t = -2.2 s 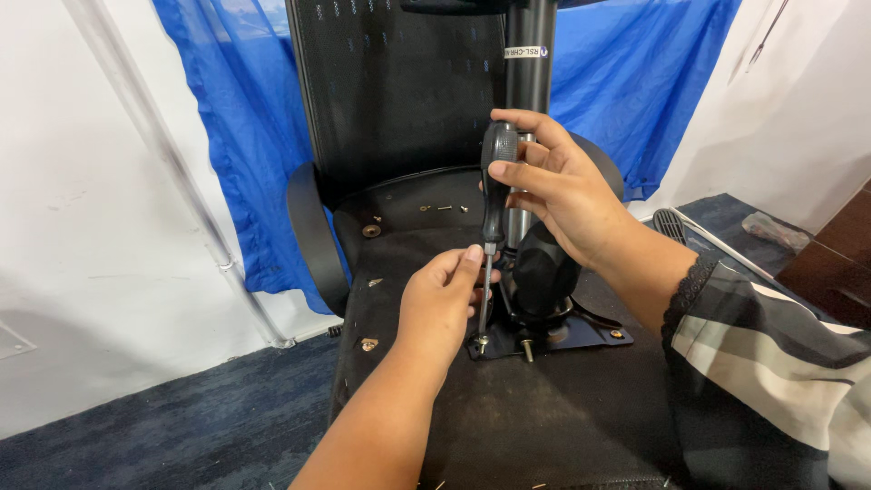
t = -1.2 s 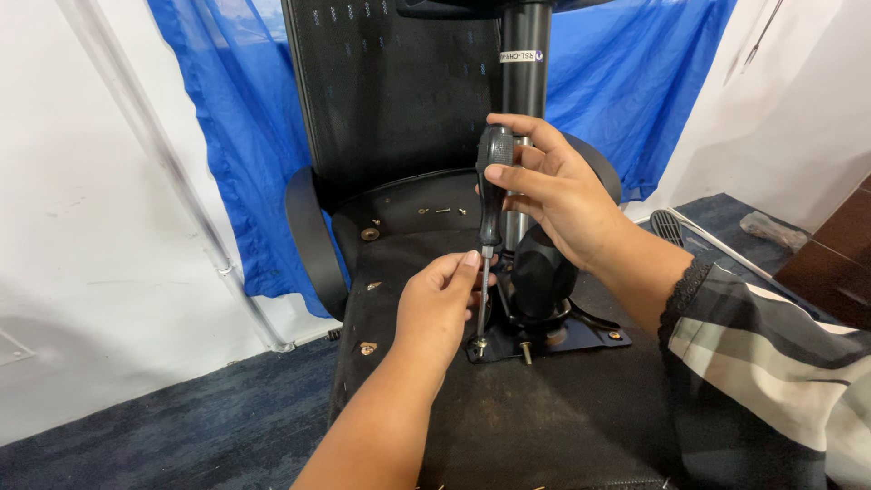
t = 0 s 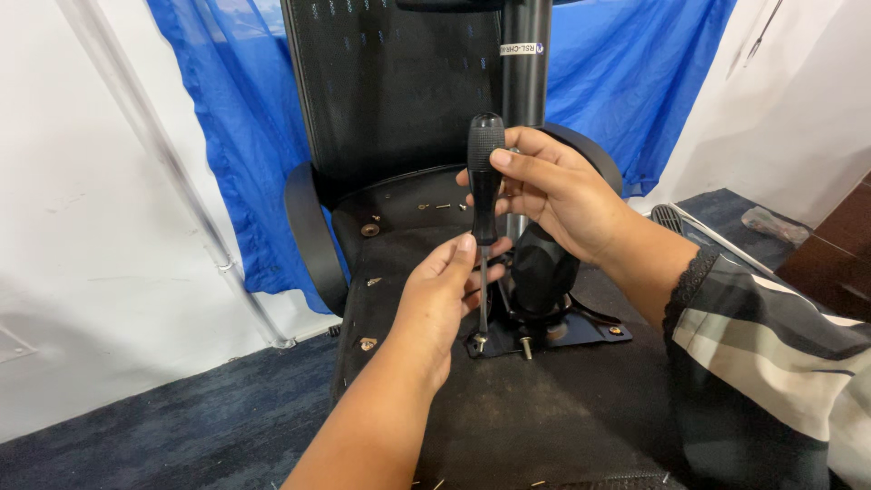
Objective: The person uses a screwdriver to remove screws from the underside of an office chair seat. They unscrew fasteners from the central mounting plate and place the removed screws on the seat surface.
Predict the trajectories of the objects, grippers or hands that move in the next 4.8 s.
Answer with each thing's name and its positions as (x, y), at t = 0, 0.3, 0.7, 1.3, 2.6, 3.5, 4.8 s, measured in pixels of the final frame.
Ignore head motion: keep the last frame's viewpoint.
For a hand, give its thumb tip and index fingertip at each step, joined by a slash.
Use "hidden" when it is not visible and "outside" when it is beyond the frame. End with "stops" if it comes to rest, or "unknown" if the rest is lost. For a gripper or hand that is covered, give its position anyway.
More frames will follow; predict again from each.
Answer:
black-handled screwdriver: (485, 227) (483, 227) (484, 226) (482, 225) (507, 229) (517, 230) (516, 230)
brass-coloured screw: (527, 348) (527, 348) (527, 348) (527, 348) (527, 348) hidden (542, 360)
left hand: (465, 234)/(499, 238) (469, 237)/(494, 239) (470, 233)/(499, 240) (472, 233)/(493, 239) (480, 350)/(491, 338) (545, 375)/(533, 360) (538, 368)/(537, 358)
right hand: (501, 152)/(482, 156) (489, 170)/(470, 157) (491, 176)/(477, 149) (486, 177)/(479, 150) (505, 151)/(485, 144) stops

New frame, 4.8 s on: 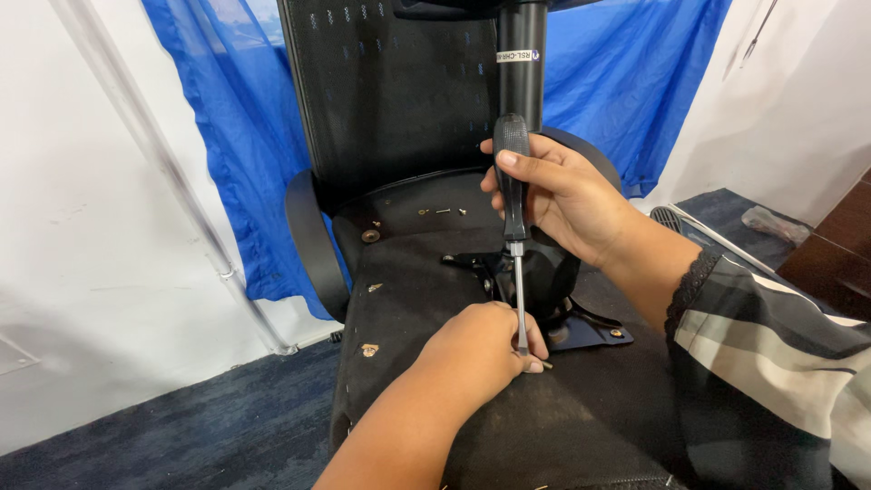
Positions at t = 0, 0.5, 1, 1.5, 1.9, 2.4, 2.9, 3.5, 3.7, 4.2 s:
black-handled screwdriver: (516, 234) (516, 233) (511, 233) (512, 234) (511, 235) (484, 231) (446, 227) (407, 241) (390, 241) (380, 250)
left hand: (540, 372)/(539, 361) (551, 370)/(544, 352) (480, 351)/(454, 343) (486, 344)/(449, 308) (485, 326)/(424, 299) (435, 322)/(380, 291) (444, 364)/(381, 363) (374, 355)/(350, 346) (370, 364)/(353, 356) (369, 343)/(342, 340)
right hand: (507, 153)/(485, 149) (508, 152)/(487, 147) (506, 154)/(485, 149) (507, 155)/(486, 149) (505, 156)/(485, 148) (481, 171)/(473, 156) (438, 159)/(445, 154) (398, 204)/(396, 180) (390, 201)/(392, 181) (388, 226)/(387, 194)

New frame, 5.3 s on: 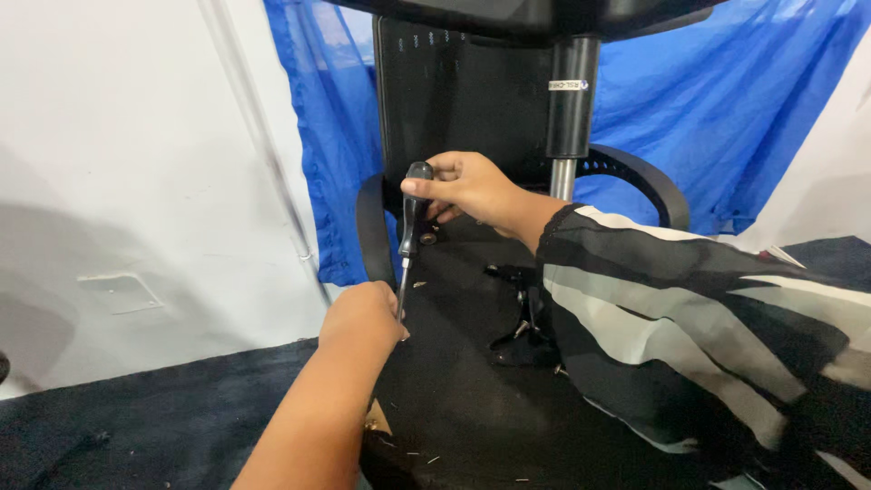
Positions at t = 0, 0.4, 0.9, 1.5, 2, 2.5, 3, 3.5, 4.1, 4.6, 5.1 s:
left hand: (401, 336)/(391, 318) (400, 340)/(387, 329) (401, 335)/(397, 322) (403, 334)/(401, 322) (405, 332)/(404, 321) (406, 337)/(401, 325) (407, 336)/(393, 328) (408, 338)/(392, 330) (410, 338)/(394, 330) (414, 336)/(394, 329) (413, 271)/(422, 275)
right hand: (408, 190)/(410, 183) (419, 182)/(425, 189) (424, 182)/(441, 187) (432, 175)/(429, 173) (427, 178)/(434, 179) (423, 180)/(439, 182) (428, 180)/(433, 174) (430, 177)/(420, 169) (435, 175)/(452, 170) (439, 175)/(445, 168) (438, 170)/(432, 164)

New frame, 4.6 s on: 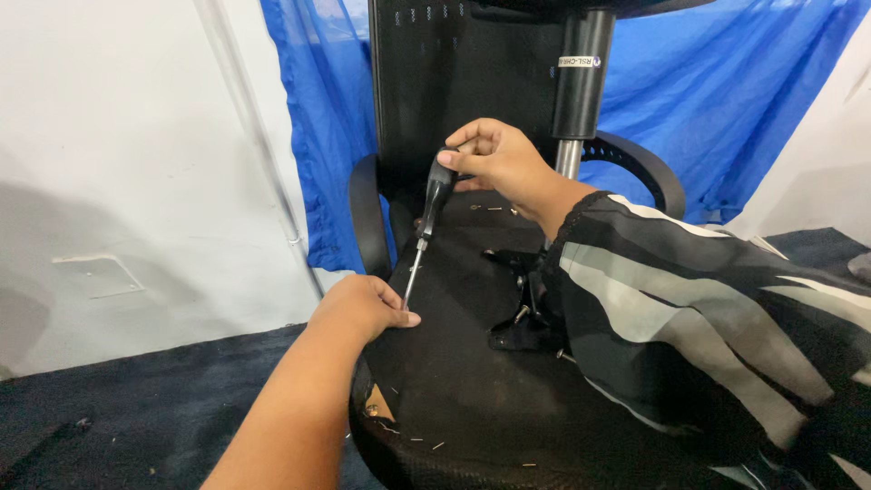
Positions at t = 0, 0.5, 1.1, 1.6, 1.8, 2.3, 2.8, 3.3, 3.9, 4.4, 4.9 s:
black-handled screwdriver: (425, 231) (427, 234) (419, 232) (427, 227) (446, 217) (446, 218) (445, 218) (446, 217) (445, 218) (430, 221) (420, 229)
left hand: (415, 322)/(394, 315) (416, 257)/(425, 261) (415, 265)/(415, 259) (416, 309)/(411, 295) (403, 326)/(401, 315) (403, 325)/(388, 322) (408, 314)/(385, 319) (399, 322)/(393, 322) (406, 313)/(391, 320) (405, 320)/(390, 308) (402, 321)/(388, 312)
right hand: (446, 157)/(451, 150) (445, 151)/(438, 145) (442, 159)/(434, 144) (440, 161)/(450, 144) (448, 150)/(459, 136) (448, 152)/(459, 138) (448, 152)/(459, 137) (448, 152)/(459, 138) (448, 152)/(459, 137) (449, 152)/(456, 139) (446, 161)/(448, 149)

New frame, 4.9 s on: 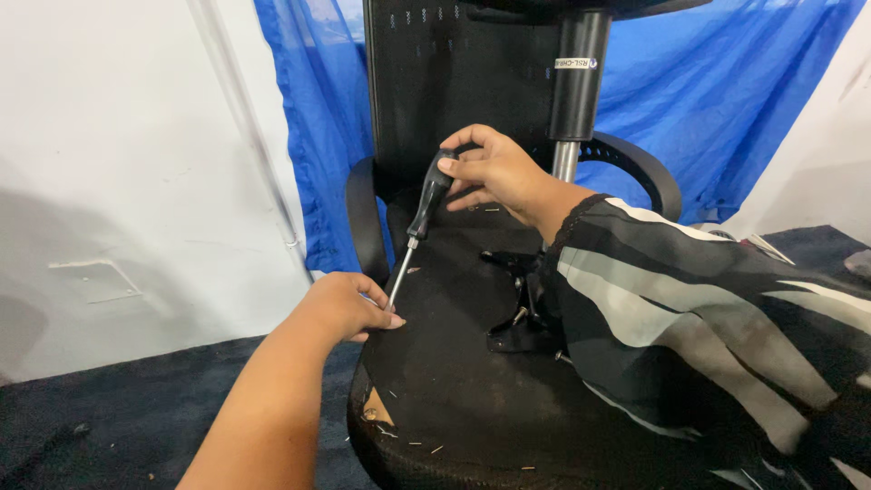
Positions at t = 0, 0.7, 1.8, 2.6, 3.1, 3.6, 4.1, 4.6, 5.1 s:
left hand: (399, 323)/(385, 314) (405, 326)/(393, 316) (409, 323)/(393, 316) (401, 322)/(395, 312) (400, 324)/(403, 311) (410, 324)/(399, 318) (409, 325)/(396, 321) (413, 326)/(400, 316) (417, 320)/(398, 312)

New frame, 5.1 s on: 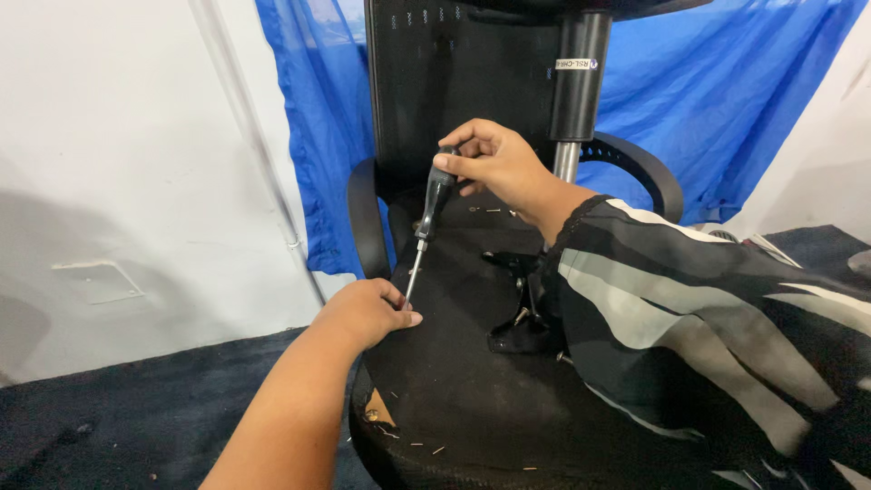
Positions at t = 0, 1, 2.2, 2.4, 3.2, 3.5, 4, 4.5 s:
black-handled screwdriver: (425, 230) (440, 225) stops
left hand: (419, 321)/(400, 313) (400, 328)/(402, 311) (420, 321)/(399, 320) (422, 321)/(396, 321) (420, 327)/(399, 320) (426, 319)/(397, 323) (411, 329)/(394, 322) (420, 320)/(387, 321)
right hand: (440, 161)/(442, 149) (451, 162)/(458, 139) stops

